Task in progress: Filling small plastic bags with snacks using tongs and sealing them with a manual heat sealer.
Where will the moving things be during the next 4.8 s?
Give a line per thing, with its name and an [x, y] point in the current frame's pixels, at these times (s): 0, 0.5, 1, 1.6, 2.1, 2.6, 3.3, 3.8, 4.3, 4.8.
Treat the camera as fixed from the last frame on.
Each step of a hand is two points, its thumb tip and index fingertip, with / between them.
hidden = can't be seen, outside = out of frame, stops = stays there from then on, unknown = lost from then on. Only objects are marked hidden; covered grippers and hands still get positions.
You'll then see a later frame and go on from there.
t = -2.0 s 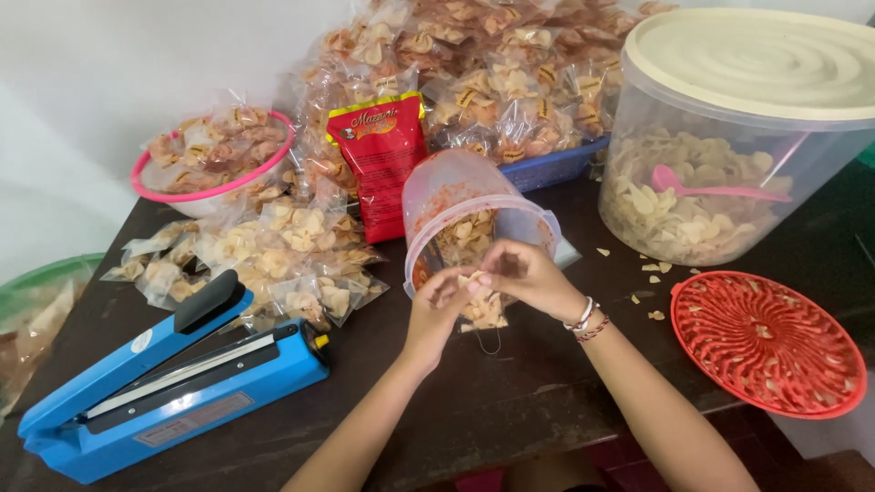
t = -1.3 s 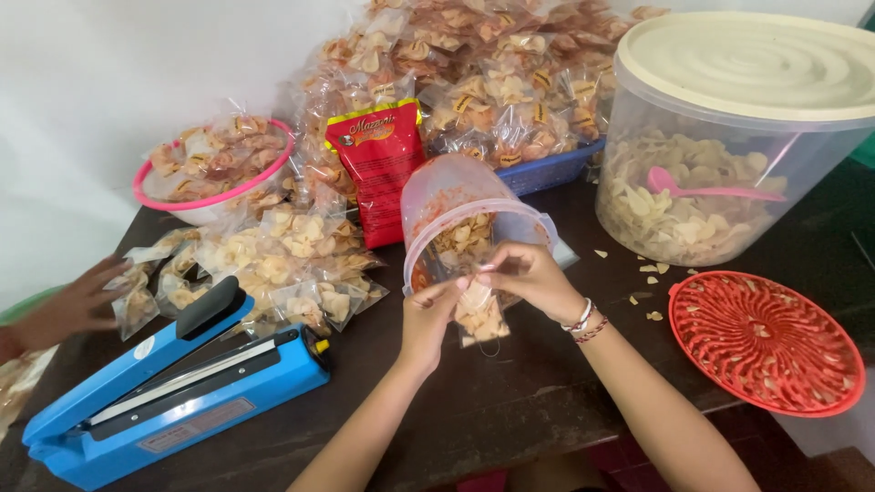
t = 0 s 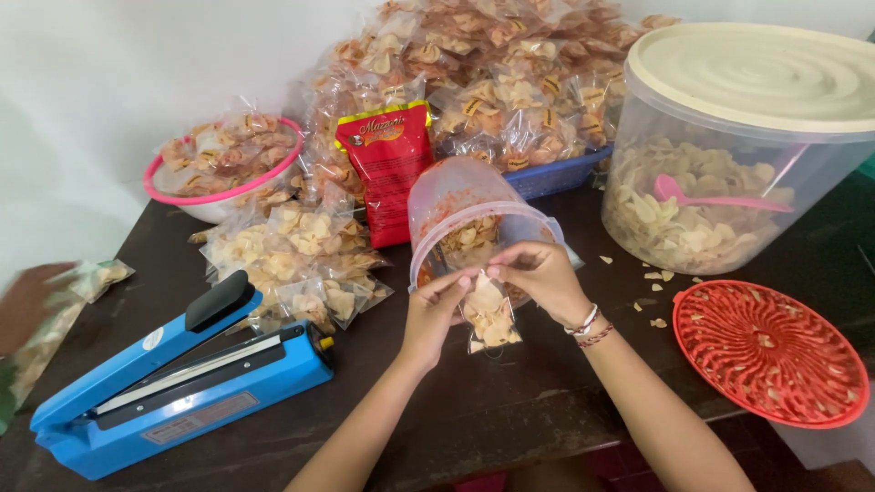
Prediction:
small clear bag filled with chips: [489, 314] [483, 313] [491, 312] [488, 311] [486, 316] [484, 313] [489, 315] [488, 314] [491, 294] [457, 311]
left hand: [469, 277]/[473, 264] [476, 289]/[475, 278] [470, 281]/[474, 261] [469, 288]/[473, 270] [476, 291]/[473, 261] [477, 285]/[478, 273] [479, 283]/[481, 273] [469, 278]/[482, 271] [486, 292]/[468, 266] [450, 303]/[439, 283]
right hand: [485, 271]/[488, 257] [481, 286]/[482, 269] [489, 269]/[494, 256] [502, 268]/[490, 262] [486, 283]/[483, 272] [481, 287]/[480, 277] [488, 285]/[487, 272] [496, 278]/[495, 269] [508, 263]/[509, 256] [489, 272]/[484, 256]

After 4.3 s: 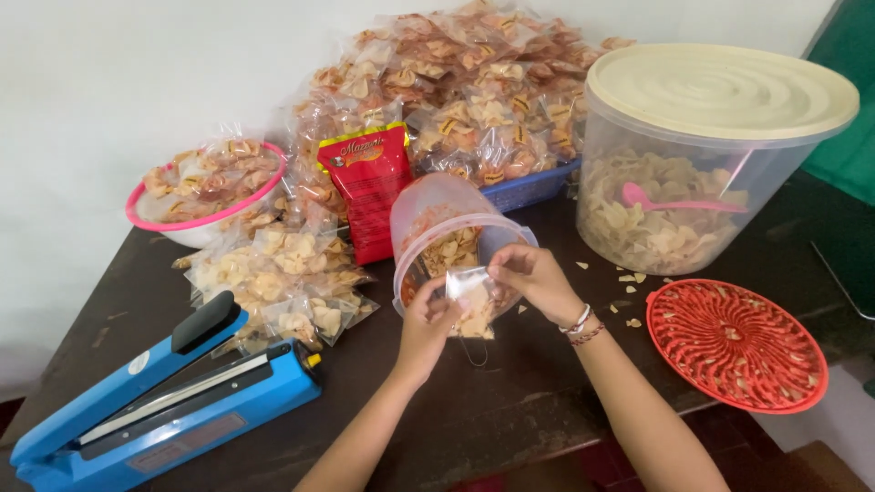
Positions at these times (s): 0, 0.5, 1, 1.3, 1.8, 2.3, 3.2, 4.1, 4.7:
small clear bag filled with chips: [472, 303] [440, 322] [349, 336] [299, 378] [262, 399] [247, 408] [240, 412] stops
left hand: [466, 302]/[449, 278] [433, 315]/[422, 296] [336, 331]/[327, 315] [287, 375]/[280, 360] [241, 397]/[218, 410] [229, 405]/[200, 423] [221, 411]/[195, 426] [217, 406]/[202, 419] [216, 409]/[202, 419]
right hand: [487, 273]/[487, 266] [468, 282]/[464, 267] [458, 294]/[452, 285] [444, 307]/[436, 299] [149, 285]/[146, 274] [185, 331]/[199, 327] [202, 333]/[211, 336] [212, 336]/[221, 341] [209, 338]/[218, 345]

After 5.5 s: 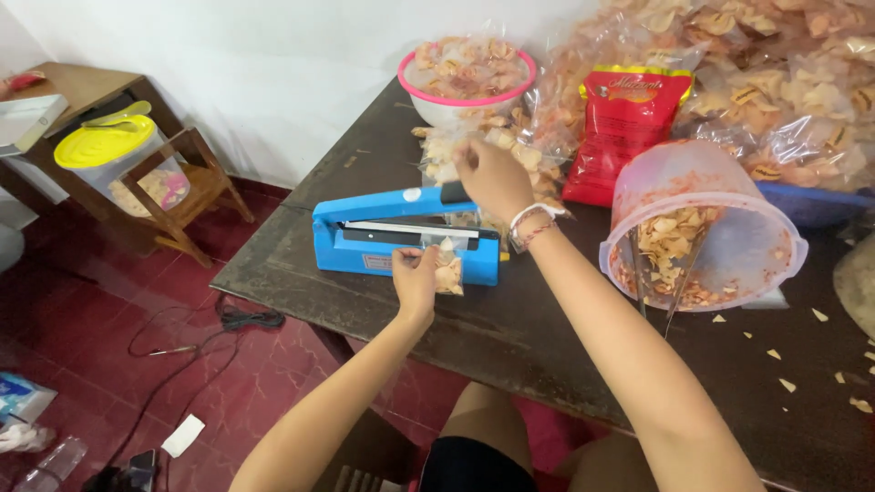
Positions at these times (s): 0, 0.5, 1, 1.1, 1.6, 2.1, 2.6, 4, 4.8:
small clear bag filled with chips: [446, 268] [442, 257] [500, 285] [506, 282] [500, 301] [499, 292] [543, 276] hidden hidden
left hand: [434, 250]/[419, 255] [431, 239]/[418, 250] [497, 281]/[484, 265] [503, 284]/[490, 261] [505, 276]/[501, 269] [493, 269]/[496, 258] [500, 283]/[494, 249] [574, 207]/[576, 198] [583, 219]/[590, 211]
right hand: [459, 161]/[459, 162] [514, 198]/[521, 177] [515, 254]/[513, 250] [519, 261]/[517, 257] [513, 277]/[512, 270] [524, 269]/[524, 262] [541, 238]/[538, 229] [744, 277]/[756, 268] [791, 260]/[788, 258]

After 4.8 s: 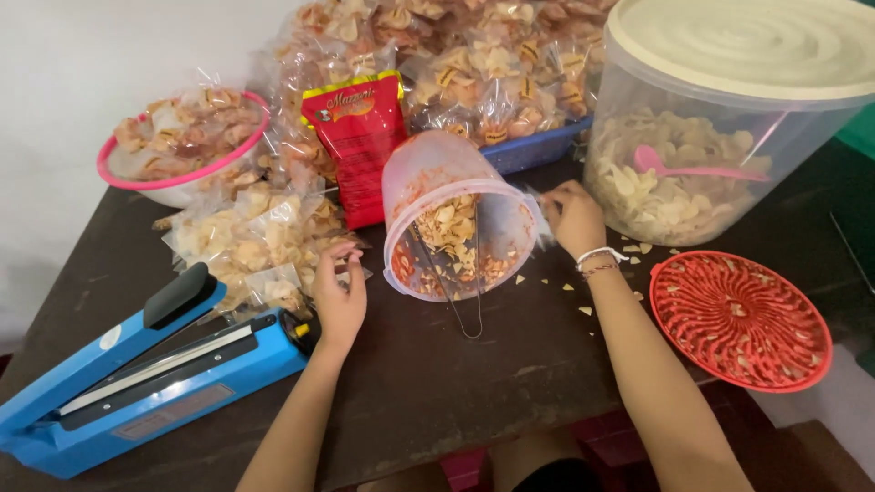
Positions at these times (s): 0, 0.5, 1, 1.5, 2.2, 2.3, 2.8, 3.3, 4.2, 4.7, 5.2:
small clear plastic bag: [539, 213] [554, 173] [567, 158] [535, 292] [447, 291] [446, 285] [446, 282] [434, 278] [437, 301] [443, 309] [405, 288]
left hand: [352, 255]/[353, 245] [363, 261]/[354, 253] [363, 264]/[349, 254] [419, 309]/[369, 282] [436, 293]/[442, 285] [432, 285]/[437, 281] [426, 291]/[428, 285] [422, 295]/[415, 284] [430, 321]/[423, 301] [434, 348]/[433, 293] [399, 306]/[407, 279]
right hand: [545, 201]/[544, 200] [586, 171]/[584, 153] [594, 177]/[582, 145] [619, 297]/[648, 310] [474, 290]/[469, 300] [462, 287]/[469, 295] [472, 271]/[462, 273] [457, 269]/[458, 272] [442, 325]/[425, 310] [441, 352]/[426, 333] [475, 279]/[456, 269]

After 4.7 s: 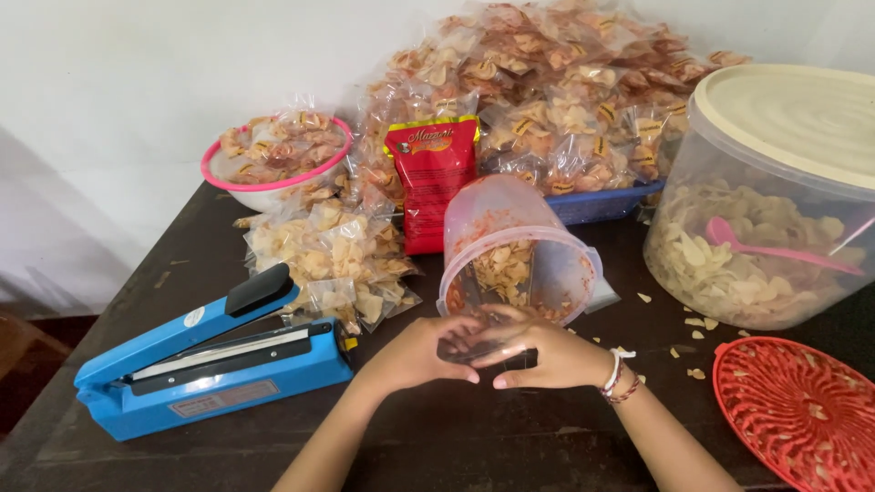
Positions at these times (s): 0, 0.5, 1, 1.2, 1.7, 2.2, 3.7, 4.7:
small clear plastic bag: [492, 344] [459, 318] [434, 310] [435, 310] [440, 323] [439, 335] [449, 353] [435, 346]
metal tongs: [500, 299] [500, 299] [500, 320] [520, 287] [522, 282] [536, 271] [571, 243] [510, 263]
left hand: [479, 382]/[484, 328] [451, 334]/[461, 310] [441, 321]/[448, 298] [440, 322]/[448, 300] [449, 333]/[457, 311] [458, 347]/[468, 322] [471, 365]/[484, 337] [446, 350]/[460, 324]
right hand: [486, 386]/[472, 365] [526, 322]/[508, 308] [522, 329]/[495, 327] [546, 298]/[522, 268] [540, 293]/[529, 270] [550, 284]/[543, 267] [576, 244]/[618, 202] [524, 268]/[524, 251]

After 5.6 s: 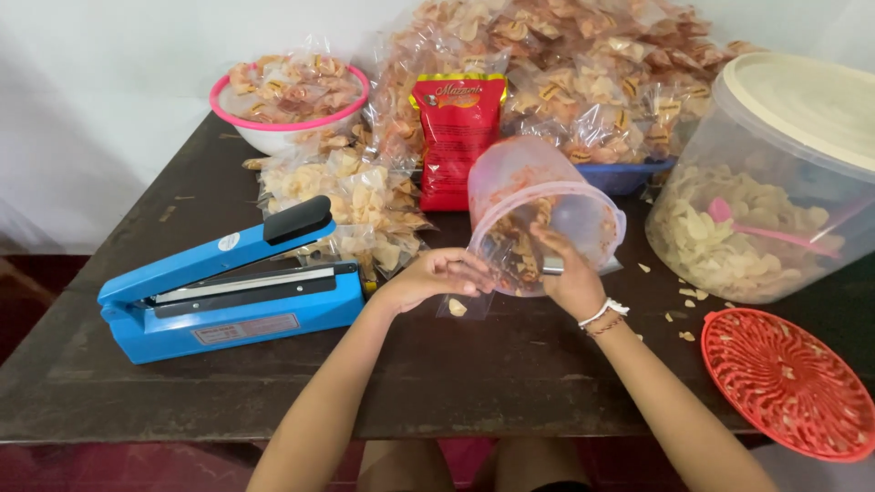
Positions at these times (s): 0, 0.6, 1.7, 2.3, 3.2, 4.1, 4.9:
metal tongs: [530, 250] [537, 244] [598, 235] [558, 243] [646, 216] [556, 278] [553, 268]
left hand: [475, 291]/[489, 270] [473, 290]/[487, 268] [478, 296]/[488, 276] [478, 295]/[490, 277] [481, 304]/[494, 285] [477, 310]/[492, 285] [474, 308]/[491, 284]
right hand: [538, 253]/[535, 235] [531, 250]/[544, 233] [588, 237]/[612, 226] [548, 255]/[567, 235] [678, 212]/[698, 210] [570, 298]/[555, 278] [557, 282]/[557, 262]

